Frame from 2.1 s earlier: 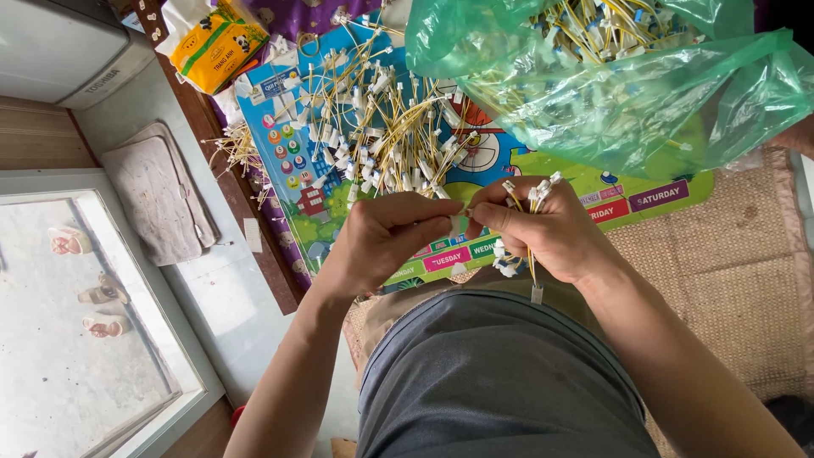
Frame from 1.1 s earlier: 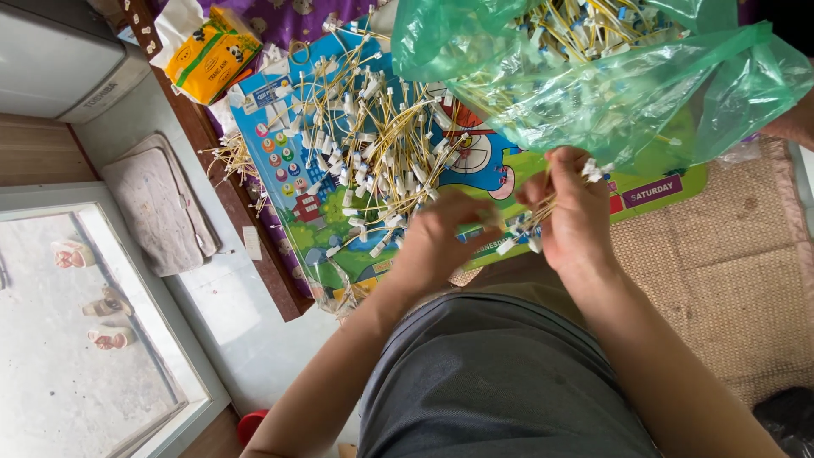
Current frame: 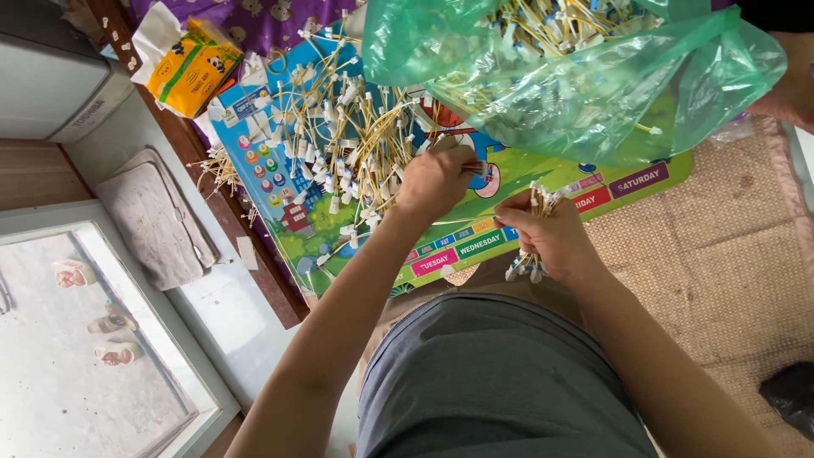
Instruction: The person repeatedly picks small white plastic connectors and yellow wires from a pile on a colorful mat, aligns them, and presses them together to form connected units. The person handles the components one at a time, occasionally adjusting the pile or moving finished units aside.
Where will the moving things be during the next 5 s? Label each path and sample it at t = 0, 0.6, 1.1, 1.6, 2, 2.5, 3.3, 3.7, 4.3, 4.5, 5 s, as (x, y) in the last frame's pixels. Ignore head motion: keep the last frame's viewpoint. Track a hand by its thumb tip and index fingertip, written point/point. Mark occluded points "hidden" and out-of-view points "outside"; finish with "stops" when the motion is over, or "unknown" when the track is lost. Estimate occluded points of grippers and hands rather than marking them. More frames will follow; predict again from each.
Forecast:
bundle of yellow wires with white connectors: (534, 232) (517, 231) (500, 232) (510, 224) (510, 227) (508, 225) (535, 209) (511, 215) (538, 236) (528, 228) (512, 228)
white plug with short red and black wires: (481, 169) (475, 186) (452, 190) (457, 188) (458, 216) (447, 215) (433, 160) (445, 205) (490, 184) (487, 191) (467, 228)
left hand: (469, 173)/(475, 165) (469, 198)/(471, 193) (453, 207)/(455, 207) (459, 202)/(460, 188) (446, 212)/(456, 201) (446, 228)/(457, 204) (425, 168)/(422, 162) (433, 197)/(440, 194) (472, 188)/(482, 183) (480, 195)/(482, 186) (448, 216)/(457, 207)
right hand: (495, 212)/(497, 210) (482, 200)/(479, 205) (467, 208)/(457, 209) (475, 205)/(464, 194) (474, 208)/(470, 210) (467, 206)/(460, 212) (511, 172)/(510, 182) (475, 172)/(468, 175) (501, 205)/(501, 204) (492, 196)/(491, 194) (471, 209)/(468, 210)

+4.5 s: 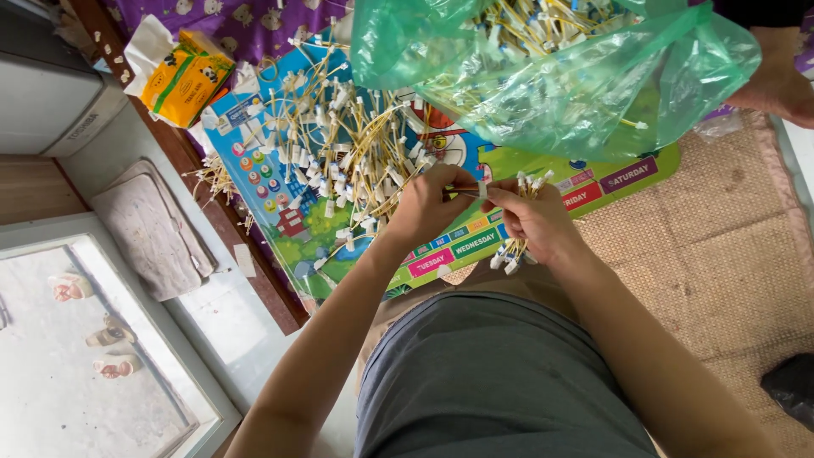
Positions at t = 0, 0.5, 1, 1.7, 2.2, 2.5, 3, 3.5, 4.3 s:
bundle of yellow wires with white connectors: (521, 224) (505, 224) (516, 224) (531, 210) (514, 207) (532, 225) (533, 232) (505, 228) (506, 233)
white plug with short red and black wires: (480, 190) (460, 225) (448, 213) (394, 197) (414, 208) (439, 191) (484, 172) (472, 192) (452, 226)
left hand: (473, 193)/(475, 185) (442, 214)/(450, 205) (462, 242)/(466, 197) (394, 200)/(389, 191) (404, 208)/(409, 205) (440, 201)/(442, 192) (471, 174)/(467, 171) (465, 194)/(471, 183) (451, 217)/(463, 203)
right hand: (485, 194)/(484, 193) (465, 207)/(461, 208) (473, 203)/(464, 204) (501, 183)/(513, 194) (480, 169)/(474, 164) (501, 196)/(498, 194) (498, 202)/(495, 198) (479, 190)/(474, 190) (470, 210)/(465, 214)

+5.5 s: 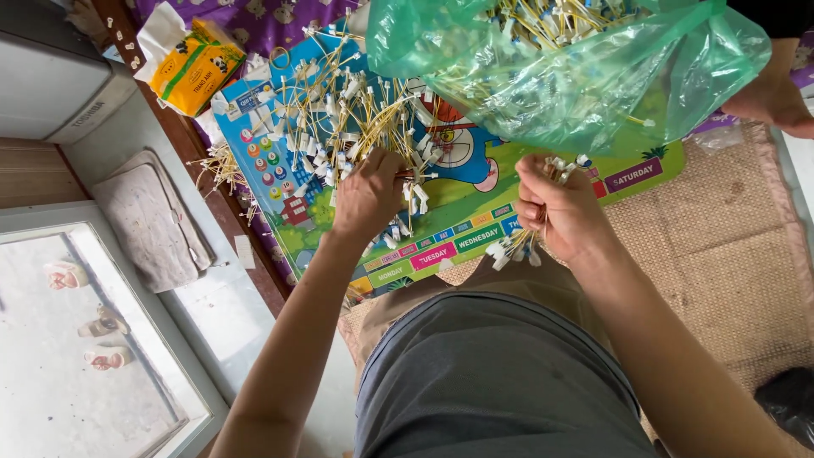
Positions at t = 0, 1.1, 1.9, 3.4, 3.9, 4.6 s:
bundle of yellow wires with white connectors: (539, 214) (512, 218) (513, 217) (528, 230) (521, 219) (505, 218)
white plug with short red and black wires: (407, 176) hidden (432, 198) (482, 172) (488, 181) (445, 195)
loose pile of yellow wires with white connectors: (354, 132) (354, 125) (337, 133) stops
left hand: (395, 171)/(403, 171) (408, 184)/(388, 146) (426, 191)/(436, 180) (476, 170)/(481, 160) (481, 187)/(483, 174) (447, 206)/(456, 187)
right hand: (521, 168)/(521, 172) (475, 192)/(474, 199) (477, 187)/(477, 195) (493, 212)/(490, 210) (490, 184)/(488, 190) (470, 196)/(461, 184)

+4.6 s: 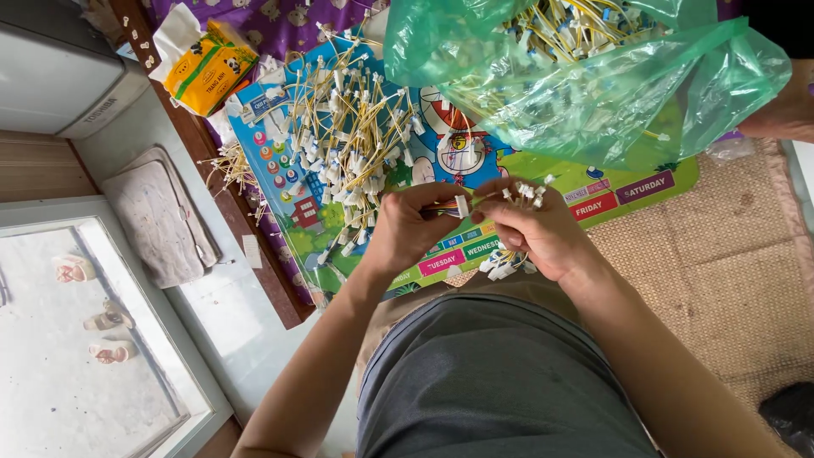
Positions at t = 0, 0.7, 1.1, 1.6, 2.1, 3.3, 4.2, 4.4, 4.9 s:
bundle of yellow wires with white connectors: (518, 230) (518, 236) (512, 231) (512, 219) (520, 221) (529, 217) (505, 260) (515, 260) (517, 260)
white plug with short red and black wires: (459, 206) (455, 229) (460, 224) hidden hidden hidden (463, 272) (397, 226) (409, 218)
loose pile of yellow wires with white connectors: (348, 140) (348, 140) (348, 140) (348, 140) (358, 155) (372, 164) stops
left hand: (461, 216)/(470, 198) (467, 241)/(478, 215) (468, 226)/(477, 203) (333, 109)/(279, 81) (333, 132)/(313, 121) (344, 85)/(334, 75) (466, 278)/(471, 240) (391, 230)/(393, 226) (396, 229)/(399, 224)
right hand: (484, 207)/(474, 194) (475, 220)/(467, 223) (467, 221)/(461, 221) (485, 194)/(480, 207) (499, 185)/(489, 187) (502, 188)/(498, 193) (478, 258)/(480, 263) (482, 247)/(480, 253) (483, 236)/(484, 247)

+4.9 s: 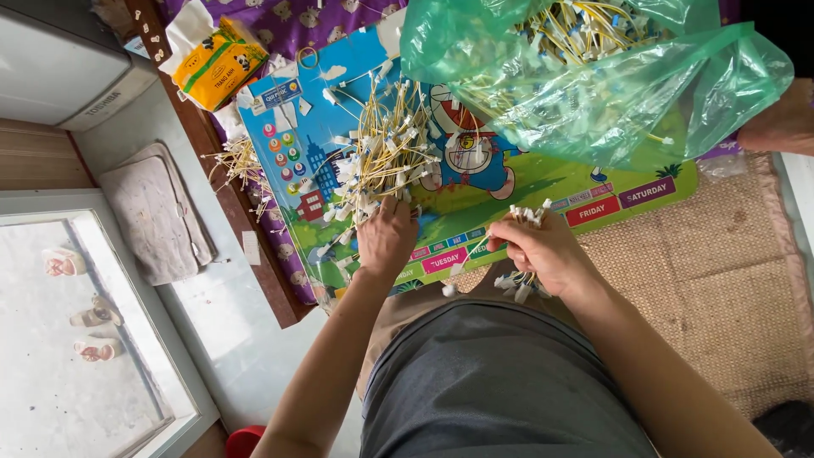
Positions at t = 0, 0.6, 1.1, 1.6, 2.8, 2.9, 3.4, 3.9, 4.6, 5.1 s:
bundle of yellow wires with white connectors: (524, 252) (511, 249) (509, 244) (504, 235) (509, 236) (511, 237) (510, 235) (524, 217) (521, 209) (543, 250)
white plug with short red and black wires: (415, 212) (460, 230) (455, 224) (433, 203) (458, 230) (451, 218) (463, 224) (397, 151) (434, 175) (476, 196)
left hand: (401, 222)/(404, 218) (456, 233)/(461, 224) (449, 226)/(454, 218) (446, 214)/(448, 215) (453, 221)/(464, 213) (467, 248)/(462, 200) (462, 227)/(464, 210) (397, 156)/(394, 149) (429, 183)/(439, 167) (472, 204)/(473, 198)
right hand: (491, 227)/(491, 239) (477, 223)/(475, 226) (477, 219)/(475, 221) (475, 206)/(475, 210) (474, 221)/(469, 221) (478, 216)/(473, 216) (468, 216)/(463, 216) (505, 188)/(503, 196) (480, 180)/(473, 159) (509, 231)/(502, 227)

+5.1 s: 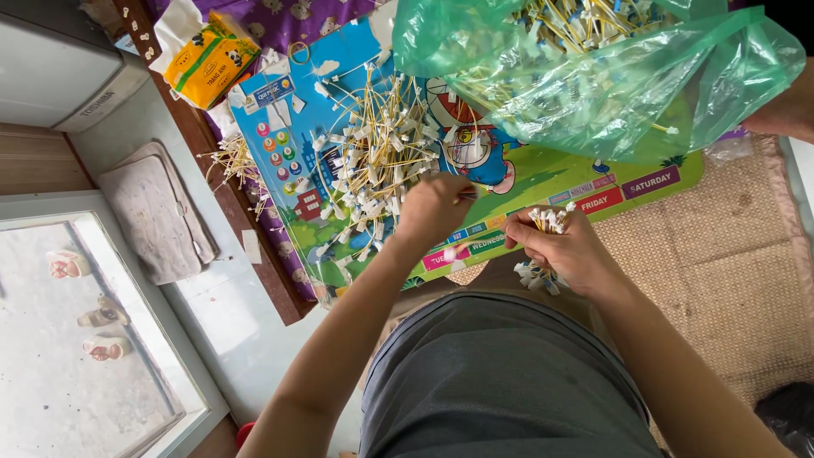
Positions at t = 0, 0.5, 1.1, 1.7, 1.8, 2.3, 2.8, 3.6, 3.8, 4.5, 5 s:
bundle of yellow wires with white connectors: (543, 248) (544, 242) (524, 237) (525, 250) (527, 251) (520, 246) (545, 223) (514, 222) (519, 231) (502, 236) (517, 242)
white plug with short red and black wires: (474, 192) (494, 190) (474, 203) (477, 232) (477, 234) (478, 236) (395, 152) (437, 220) (422, 196) (456, 200) (460, 226)
left hand: (470, 200)/(472, 194) (486, 197)/(485, 194) (474, 211)/(479, 202) (471, 229)/(486, 215) (475, 231)/(486, 214) (484, 234)/(495, 216) (398, 165)/(398, 154) (435, 224)/(449, 227) (413, 202)/(416, 195) (453, 209)/(456, 203) (456, 234)/(471, 219)
right hand: (508, 229)/(501, 225) (512, 214)/(511, 217) (492, 214)/(485, 205) (490, 223)/(485, 227) (491, 227)/(483, 227) (488, 232)/(482, 231) (530, 180)/(523, 185) (474, 207)/(468, 200) (482, 215)/(476, 207) (466, 213)/(466, 211) (484, 228)/(482, 214)

